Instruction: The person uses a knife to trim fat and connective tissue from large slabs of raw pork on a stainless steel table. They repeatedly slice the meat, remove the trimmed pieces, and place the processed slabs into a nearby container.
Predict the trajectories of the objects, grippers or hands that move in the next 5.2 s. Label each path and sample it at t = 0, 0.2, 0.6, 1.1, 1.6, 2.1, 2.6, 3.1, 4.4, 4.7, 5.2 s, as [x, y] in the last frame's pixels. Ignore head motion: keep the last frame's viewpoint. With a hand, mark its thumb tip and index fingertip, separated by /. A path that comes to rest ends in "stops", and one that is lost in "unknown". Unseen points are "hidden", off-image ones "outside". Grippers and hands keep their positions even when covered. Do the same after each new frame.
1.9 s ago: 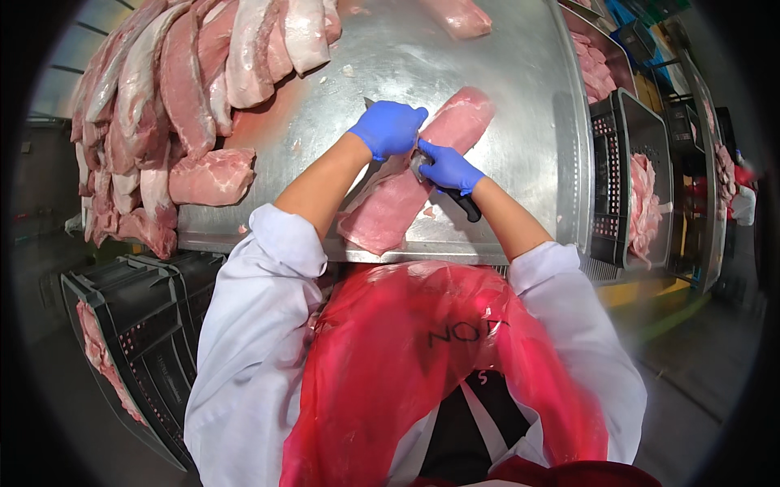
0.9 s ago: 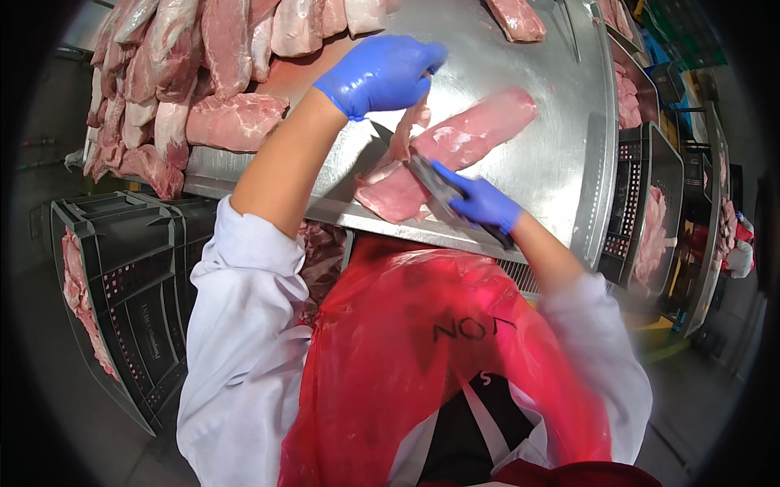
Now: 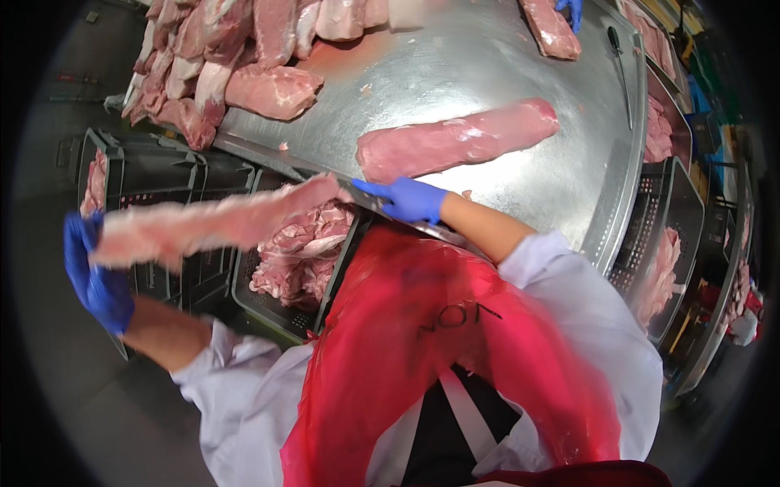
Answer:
black-handled knife: [360, 196] [490, 149] [523, 153] [551, 177] [548, 156] [537, 192] [558, 250] [541, 130] [550, 144] [520, 154] [546, 212]
lean pork loin: [461, 140] [461, 140] [473, 138] [496, 145] [501, 144] [505, 152] [496, 162] [512, 169] [549, 171] [558, 166] [561, 175]
wide strip of pork trimming: [213, 224] [284, 243] hidden hidden hidden hidden hidden hidden hidden hidden hidden
left hand: [104, 241]/[98, 207] [230, 247]/[217, 237] [492, 112]/[485, 109] [495, 121]/[489, 122] [505, 133]/[496, 132] [507, 140]/[499, 138] [432, 125]/[420, 123] [463, 210]/[450, 200] [512, 156]/[507, 154] [509, 156]/[506, 154] [508, 166]/[506, 162]
right hand: [387, 203]/[364, 177] [487, 158]/[493, 123] [517, 160]/[542, 137] [543, 185]/[574, 170] [543, 163]/[569, 144] [540, 196]/[540, 162] [568, 277]/[566, 235] [544, 134]/[552, 106] [557, 180]/[555, 144] [538, 184]/[528, 150] [560, 229]/[546, 198]

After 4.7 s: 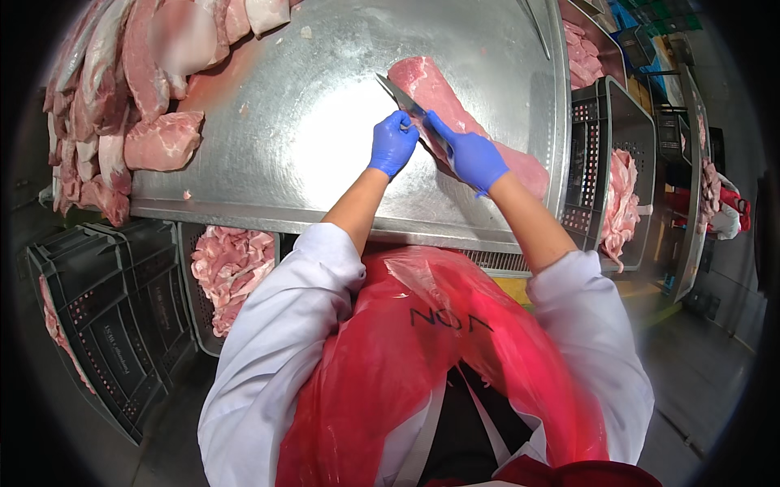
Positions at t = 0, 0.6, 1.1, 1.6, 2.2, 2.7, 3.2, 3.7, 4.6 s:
black-handled knife: [424, 122] [469, 176] [514, 214] [486, 139] [426, 158] [519, 211] [464, 134] [450, 116] [520, 200]
lean pork loin: [461, 128] [462, 140] [462, 140] [462, 140] [462, 140] [462, 140] [443, 112] [443, 111] [738, 164]
thin strip of pork trimming: [420, 136] [429, 148] [427, 170] [417, 153] [412, 160] [275, 254] hidden hidden hidden
left hand: [414, 128]/[410, 126] [413, 139]/[410, 136] [383, 174]/[383, 168] [389, 156]/[387, 149] [397, 163]/[391, 154] [249, 285]/[246, 271] [382, 94]/[414, 76] [388, 129]/[388, 103] [625, 35]/outside
right hand: [452, 148]/[432, 116] [491, 190]/[465, 161] [543, 240]/[524, 210] [494, 158]/[497, 125] [464, 187]/[438, 155] [532, 233]/[527, 199] [459, 147]/[470, 133] [452, 135]/[459, 129] [518, 228]/[519, 221]

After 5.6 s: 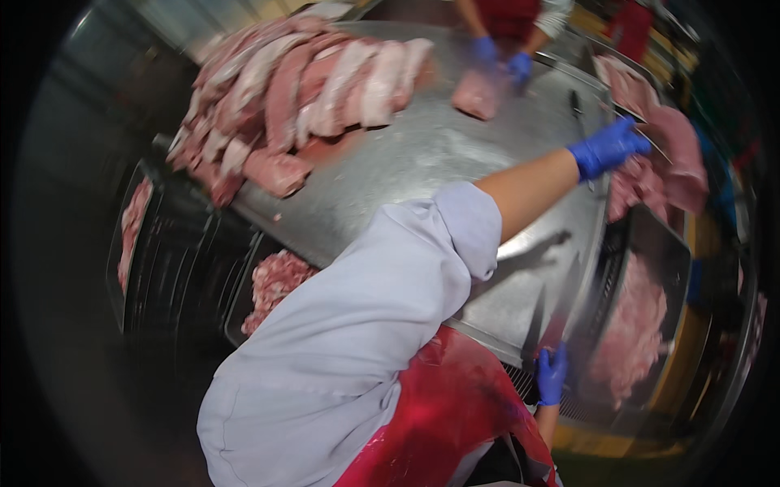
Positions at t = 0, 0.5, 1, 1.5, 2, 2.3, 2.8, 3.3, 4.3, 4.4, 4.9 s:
black-handled knife: [555, 331] [511, 297] [480, 277] [474, 285] [487, 300] [506, 323] [512, 324] [521, 327] [522, 365] [522, 363] [525, 314]
fat-covered pork loin: [253, 83] [253, 83] [254, 71] [271, 87] [295, 108] [319, 127] [329, 176] [375, 207] [463, 228] [465, 225] [463, 218]
left hand: [638, 155]/[637, 145] [283, 188]/[286, 168] [268, 96]/[244, 83] [273, 95]/[278, 98] [312, 132]/[313, 135] [327, 148]/[330, 151] [337, 190]/[339, 190] [387, 217]/[385, 218] [497, 211]/[489, 170] [499, 200]/[493, 162] [491, 183]/[483, 149]
right hand: [544, 352]/[548, 346] [502, 319]/[506, 318] [473, 297]/[478, 292] [466, 307]/[471, 304] [480, 322]/[486, 322] [495, 342]/[502, 338] [504, 344]/[510, 340] [513, 350]/[521, 345] [509, 384]/[518, 378] [508, 381]/[517, 375] [512, 325]/[526, 314]

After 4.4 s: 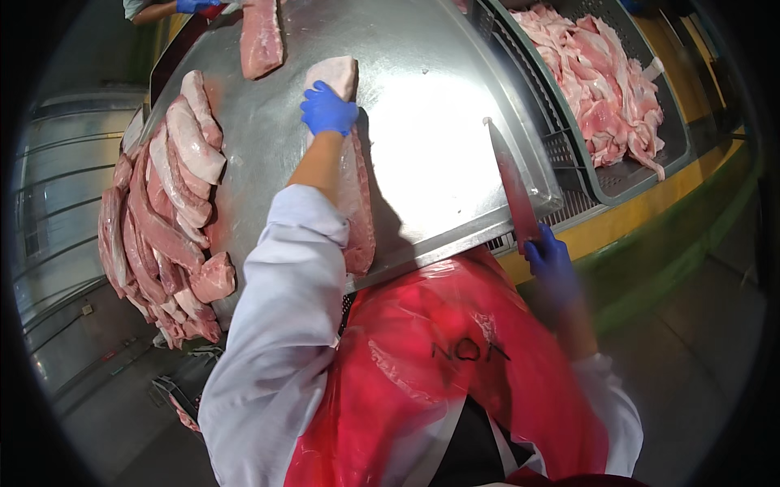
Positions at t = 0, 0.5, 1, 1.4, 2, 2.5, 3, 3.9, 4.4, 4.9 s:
black-handled knife: [524, 217] [479, 171] [371, 105] [370, 119] [386, 168] [378, 181] [408, 279] [544, 211] [472, 122] [372, 209]
fat-covered pork loin: [345, 161] [333, 161] [341, 164] [340, 163] [348, 170] [343, 163] [348, 158] [393, 162] [373, 171] [356, 184]
long strip of pork trimming: hidden hidden hidden hidden hidden hidden hidden [429, 146] [348, 108] [276, 188]
left hand: [354, 105]/[315, 86] [333, 102]/[298, 87] [335, 102]/[326, 76] [339, 101]/[333, 75] [352, 137]/[339, 103] [348, 134]/[335, 99] [361, 125]/[334, 92] [407, 173]/[398, 138] [345, 124]/[356, 102] [245, 164]/[250, 140]
right hand: [528, 245]/[531, 231] [477, 194]/[481, 170] [366, 107]/[371, 74] [368, 120]/[367, 84] [387, 178]/[390, 139] [375, 187]/[380, 147] [426, 303]/[413, 260] [541, 243]/[555, 195] [464, 120]/[471, 78] [387, 215]/[357, 188]

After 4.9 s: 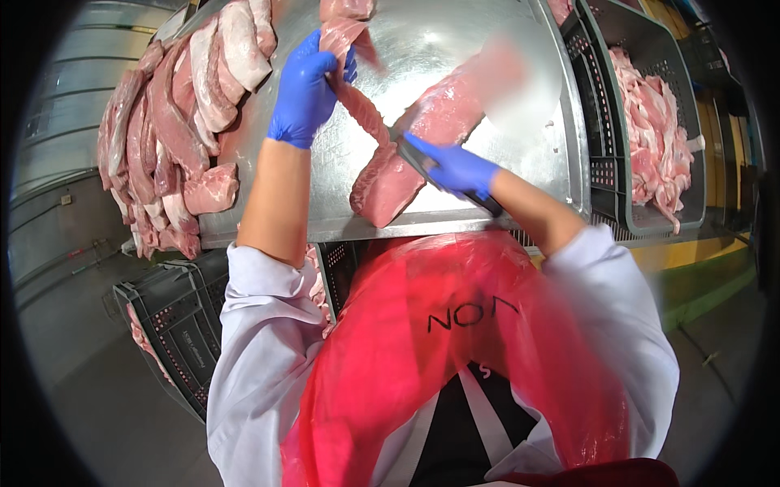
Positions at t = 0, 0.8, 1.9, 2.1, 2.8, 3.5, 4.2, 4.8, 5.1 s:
black-handled knife: [420, 161] [384, 203] [473, 67] [510, 109] [422, 116] [401, 160] [419, 158] [528, 187] [547, 162]
fat-covered pork loin: [433, 131] [433, 131] [435, 133] [444, 147] [415, 144] [430, 136] [428, 138] [446, 142] [446, 142]
long strip of pork trimming: [353, 97] [150, 203] hidden hidden hidden hidden hidden hidden hidden
small scrap of pork fat: hidden hidden hidden hidden hidden [371, 148] [364, 147] [301, 202] hidden
left hand: [334, 61]/[348, 41] [92, 229]/[94, 163] [413, 185]/[394, 142] [394, 175]/[395, 137] [378, 145]/[384, 154] [375, 150]/[380, 151] [365, 151]/[366, 151] [293, 208]/[291, 203] [280, 311]/[273, 310]
right hand: [434, 172]/[412, 136] [401, 211]/[371, 189] [488, 85]/[486, 51] [512, 122]/[521, 88] [431, 127]/[422, 97] [420, 160]/[389, 145] [447, 156]/[405, 146] [555, 194]/[518, 168] [572, 194]/[554, 154]

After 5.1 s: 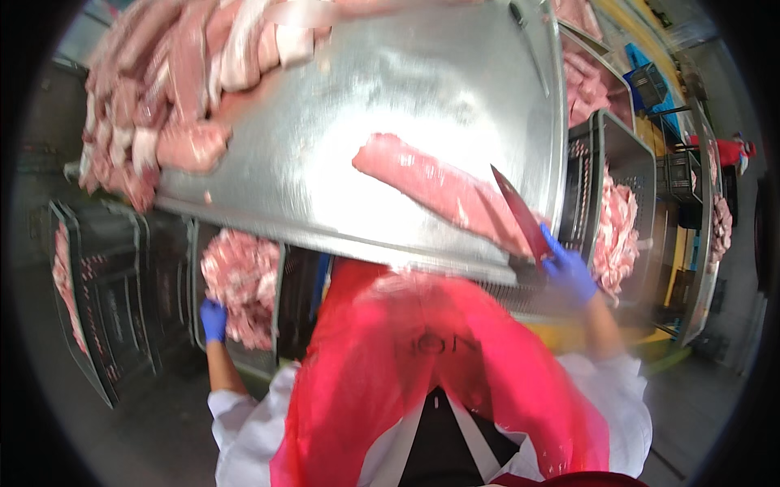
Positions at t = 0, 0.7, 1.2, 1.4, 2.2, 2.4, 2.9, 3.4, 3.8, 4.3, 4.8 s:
black-handled knife: [531, 231] [548, 258] [533, 269] [528, 247] [534, 260] [527, 274] [531, 271] [514, 184] [487, 178] [474, 229] [439, 195]
fat-covered pork loin: [451, 192] [458, 187] [404, 170] [406, 153] [434, 171] [427, 185] [437, 178] [441, 171] [454, 176] [461, 175] [461, 175]
fatty strip of pork trimming: hidden hidden hidden hidden hidden hidden hidden [495, 172] [498, 155] [481, 156] [490, 140]
left hand: [219, 303]/[211, 300] [458, 200]/[460, 170] [388, 155]/[398, 157] [383, 157]/[403, 145] [472, 200]/[475, 183] [451, 228]/[453, 221] [485, 210]/[489, 204] [493, 178]/[491, 170] [505, 156]/[497, 153] [503, 128]/[500, 131] [512, 98]/[511, 102]
right hand: [543, 261]/[540, 226] [532, 284]/[561, 263] [524, 288]/[545, 266] [524, 267]/[544, 238] [526, 285]/[546, 260] [519, 299]/[540, 273] [524, 284]/[549, 261] [510, 203]/[531, 175] [488, 194]/[497, 160] [475, 243]/[480, 204] [440, 195]/[445, 158]

